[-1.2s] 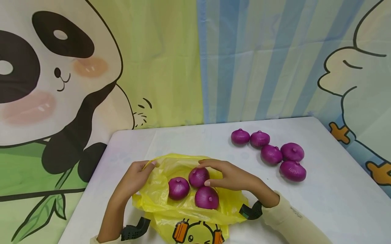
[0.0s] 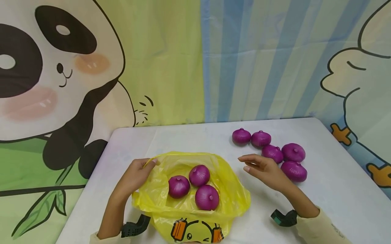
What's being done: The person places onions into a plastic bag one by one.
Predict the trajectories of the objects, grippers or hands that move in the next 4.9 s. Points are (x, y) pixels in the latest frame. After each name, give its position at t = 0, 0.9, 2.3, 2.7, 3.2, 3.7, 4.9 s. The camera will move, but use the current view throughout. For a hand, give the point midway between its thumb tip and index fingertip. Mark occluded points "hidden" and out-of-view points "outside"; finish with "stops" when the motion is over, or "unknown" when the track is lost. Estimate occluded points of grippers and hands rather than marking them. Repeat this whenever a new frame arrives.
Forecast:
purple onion: (294, 171) (294, 171) (290, 176) (290, 176) (291, 174) (289, 171) (263, 163)
right hand: (242, 164) (287, 162) (280, 170) (280, 172) (282, 169) (279, 166) (252, 159)

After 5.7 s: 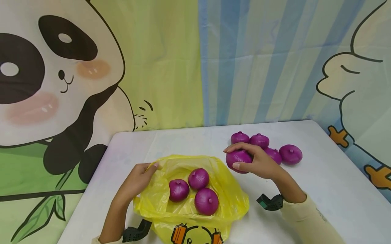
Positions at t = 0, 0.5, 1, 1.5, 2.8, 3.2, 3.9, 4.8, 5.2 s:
purple onion: (239, 161) (221, 161) (205, 172) (200, 177) (194, 188) (193, 188) (190, 192) stops
right hand: (230, 159) (210, 162) (194, 173) (190, 179) (184, 195) (184, 191) (188, 181) (205, 171) (216, 165)

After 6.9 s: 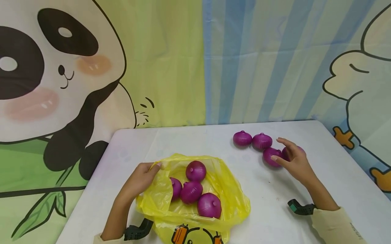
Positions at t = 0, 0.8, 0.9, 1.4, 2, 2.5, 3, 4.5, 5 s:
purple onion: (272, 157) (272, 157) (272, 157) (269, 157) (256, 153) (238, 153) (209, 162) (190, 177) (186, 178)
right hand: (274, 148) (266, 156) (266, 156) (263, 156) (250, 153) (232, 154) (204, 163) (183, 180) (187, 176)

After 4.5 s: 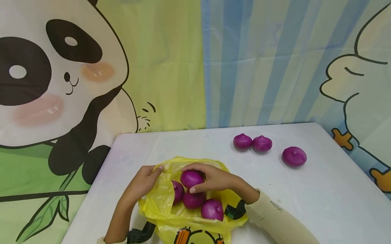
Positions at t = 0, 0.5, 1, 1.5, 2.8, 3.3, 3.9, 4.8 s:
purple onion: (192, 179) (188, 180) (184, 181) stops
right hand: (185, 181) (189, 177) (195, 175) (205, 169) (253, 138) (262, 133) (264, 131) (260, 140)

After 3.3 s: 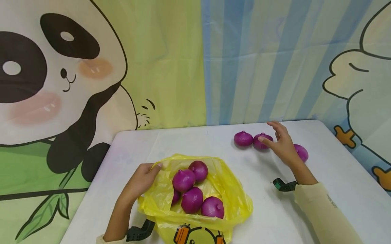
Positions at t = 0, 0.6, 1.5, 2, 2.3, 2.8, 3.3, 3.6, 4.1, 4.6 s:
purple onion: (262, 142) (262, 142) (264, 142) (259, 133) (254, 132) (245, 131) (231, 138) (217, 151) (202, 168) (200, 176)
right hand: (263, 131) (265, 129) (261, 138) (257, 130) (253, 128) (246, 129) (230, 137) (217, 151) (201, 166) (196, 177)

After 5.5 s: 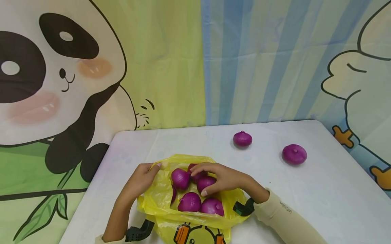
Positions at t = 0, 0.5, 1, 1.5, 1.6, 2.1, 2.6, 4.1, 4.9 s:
purple onion: (243, 140) (243, 140) (243, 140) (243, 140) (243, 140) (243, 140) (243, 140) (230, 139) (216, 139)
right hand: (195, 185) (201, 173) (211, 159) (227, 143) (231, 139) (246, 129) (248, 129) (228, 138) (215, 141)

